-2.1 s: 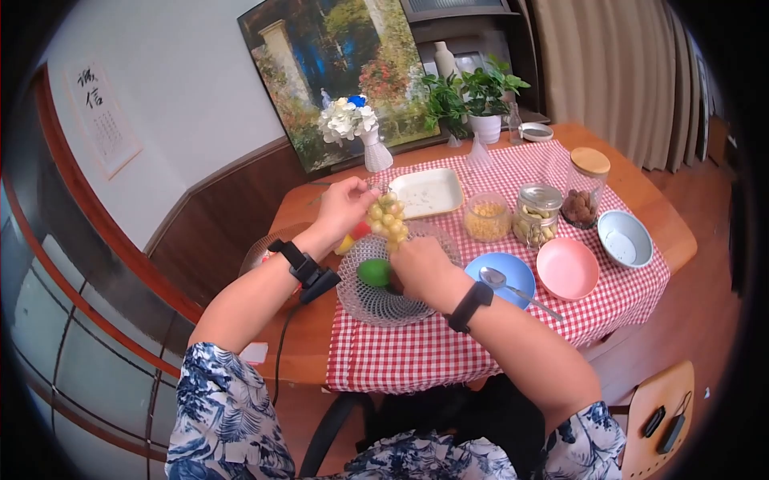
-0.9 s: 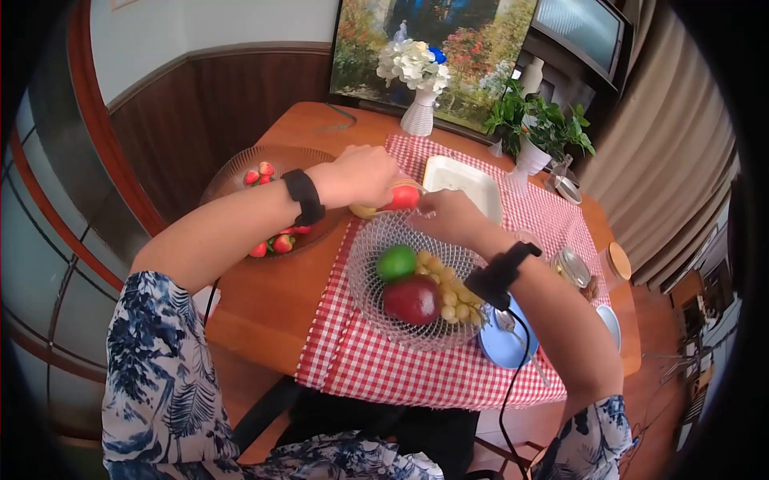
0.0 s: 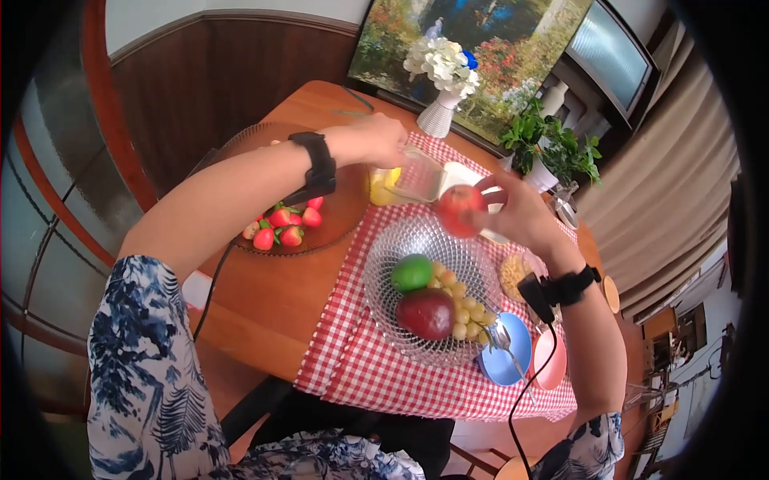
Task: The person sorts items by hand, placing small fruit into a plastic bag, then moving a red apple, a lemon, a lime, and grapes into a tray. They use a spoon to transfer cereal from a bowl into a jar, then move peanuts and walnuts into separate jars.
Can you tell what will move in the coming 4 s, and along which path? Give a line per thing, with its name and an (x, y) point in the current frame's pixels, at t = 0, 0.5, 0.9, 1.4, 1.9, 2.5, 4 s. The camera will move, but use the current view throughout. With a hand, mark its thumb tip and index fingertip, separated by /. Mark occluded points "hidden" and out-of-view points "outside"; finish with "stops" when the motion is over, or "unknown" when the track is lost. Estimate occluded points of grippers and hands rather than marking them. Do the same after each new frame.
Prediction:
small red apple: (461, 210) (461, 254) stops
yellow lemon: (382, 190) (385, 190) (380, 187) (428, 190) (415, 243) stops
yellow lemon: (392, 178) (392, 182) (391, 180) (390, 179) (393, 175) (380, 186) (473, 291)
right hand: (466, 219)/(482, 194) (439, 211)/(449, 202) (381, 186)/(383, 181) (436, 197)/(446, 190) (422, 196)/(428, 194) (395, 184)/(392, 172) (371, 186)/(374, 179)

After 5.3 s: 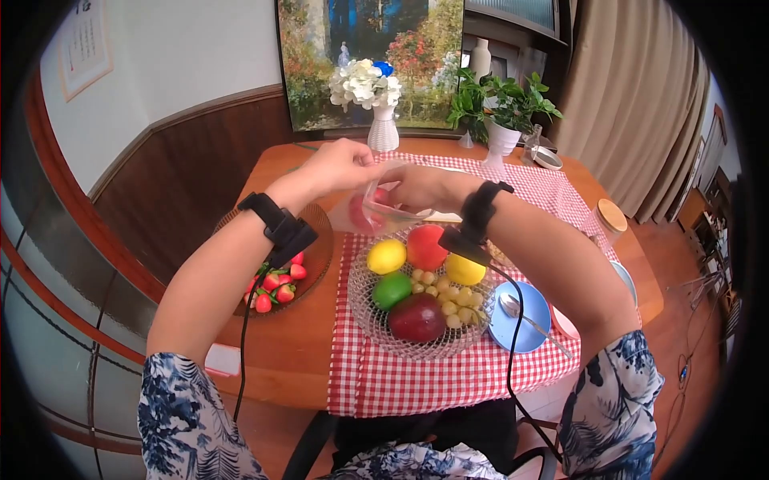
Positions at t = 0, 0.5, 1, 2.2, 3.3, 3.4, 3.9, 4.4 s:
large red-yellow apple: (368, 211) (362, 217) (370, 211) (428, 250) (431, 272) stops
clear plastic bag: (375, 208) (394, 209) (399, 200) (335, 195) (343, 177) stops
metal spoon: (530, 322) (530, 322) (530, 322) (530, 322) (530, 322) (531, 322) (542, 315) (568, 272)
clear open jar of cereal: (515, 236) (515, 236) (515, 236) (515, 236) (515, 236) (515, 236) (514, 240) (524, 250)
left hand: (376, 171)/(364, 176) (407, 177)/(398, 183) (403, 170)/(397, 169) (279, 172)/(280, 167) (474, 233)/(482, 180) (497, 244)/(499, 193) (507, 249)/(516, 218) (510, 260)/(535, 231)
right hand: (385, 202)/(369, 198) (376, 212)/(376, 204) (374, 208)/(367, 200) (423, 260)/(452, 221) (564, 344)/(571, 344) (555, 344)/(564, 344) (574, 321)/(564, 318) (603, 288)/(589, 279)

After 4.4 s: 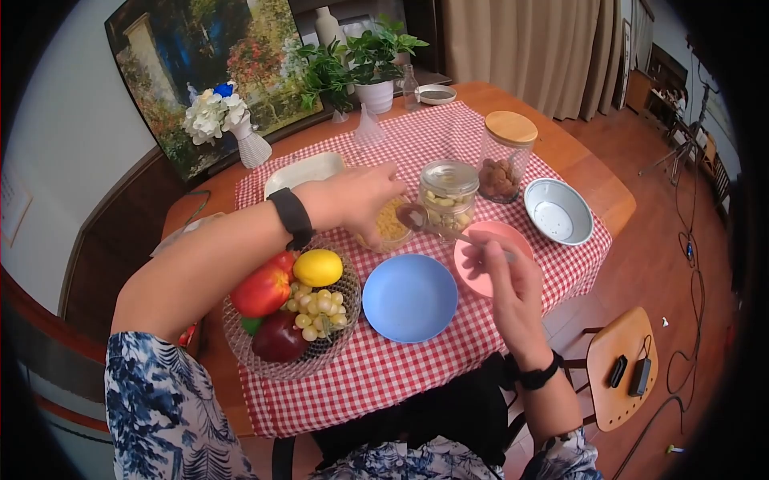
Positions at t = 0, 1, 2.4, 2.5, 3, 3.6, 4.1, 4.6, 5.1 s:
metal spoon: (447, 233) (437, 219) (429, 220) (429, 227) (436, 219) (483, 272) (439, 218) stops
left hand: (374, 240)/(400, 193) (366, 233)/(413, 187) (373, 232)/(412, 186) (372, 234)/(412, 187) (371, 235)/(414, 187) (372, 237)/(414, 187) (372, 238)/(417, 189) (374, 238)/(413, 193) (371, 235)/(413, 186)
right hand: (494, 244)/(472, 236) (497, 214)/(472, 214) (463, 214)/(449, 219) (466, 214)/(446, 222) (489, 211)/(464, 212) (550, 268)/(522, 269) (476, 224)/(464, 217) (471, 205)/(446, 213) (494, 211)/(470, 214)

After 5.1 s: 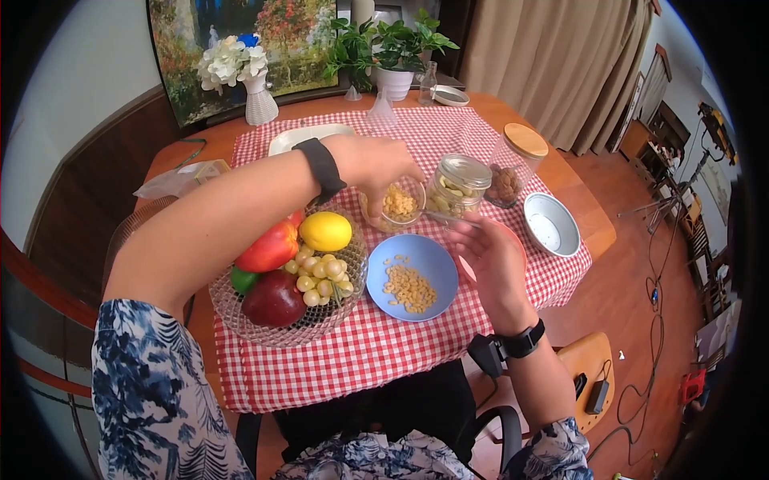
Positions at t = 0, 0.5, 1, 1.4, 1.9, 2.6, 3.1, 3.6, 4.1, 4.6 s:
metal spoon: (435, 215) (464, 269) (436, 205) (427, 214) (430, 212) (461, 278) (426, 206) (423, 208) (439, 206) (464, 270)
right hand: (488, 219)/(465, 216) (524, 273)/(499, 270) (465, 222)/(456, 212) (466, 201)/(446, 207) (479, 210)/(456, 211) (515, 285)/(493, 279) (440, 221)/(437, 212) (469, 198)/(447, 202) (499, 208)/(476, 208) (514, 283)/(493, 278)

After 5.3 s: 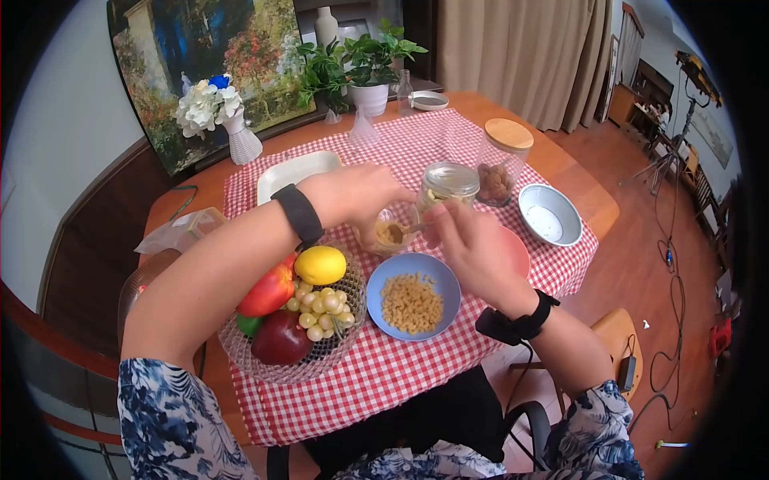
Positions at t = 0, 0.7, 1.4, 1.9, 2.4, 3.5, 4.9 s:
metal spoon: (416, 228) (428, 222) (456, 266) (408, 228) (421, 221) (433, 233) (458, 248)
right hand: (434, 220)/(434, 223) (480, 213)/(457, 216) (503, 285)/(490, 277) (419, 213)/(427, 215) (465, 211)/(441, 217) (465, 242)/(458, 233) (523, 237)/(497, 243)

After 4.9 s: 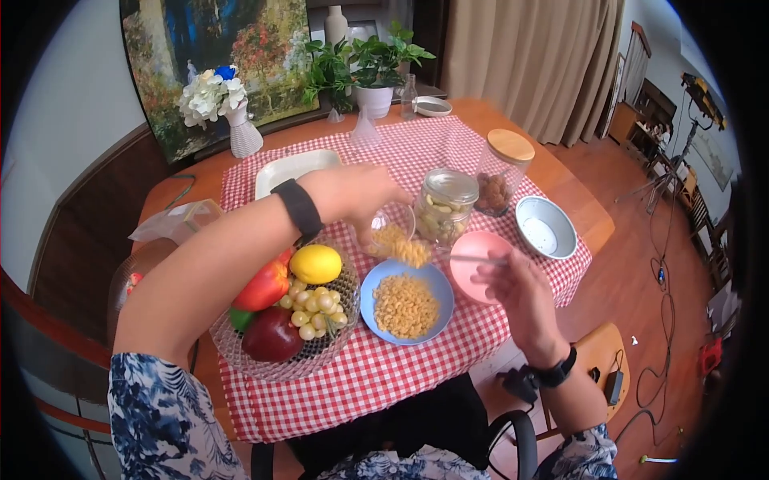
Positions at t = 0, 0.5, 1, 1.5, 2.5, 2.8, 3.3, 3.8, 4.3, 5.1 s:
metal spoon: (454, 257) (422, 230) (412, 225) (425, 220) (408, 232) (412, 236) (424, 228) (459, 287) (403, 230) (422, 227)
right hand: (519, 249)/(493, 254) (446, 247)/(442, 239) (452, 203)/(432, 217) (479, 215)/(455, 219) (420, 244)/(430, 243) (453, 216)/(433, 226) (477, 221)/(452, 225) (516, 286)/(492, 289) (411, 246)/(426, 245) (483, 219)/(457, 223)

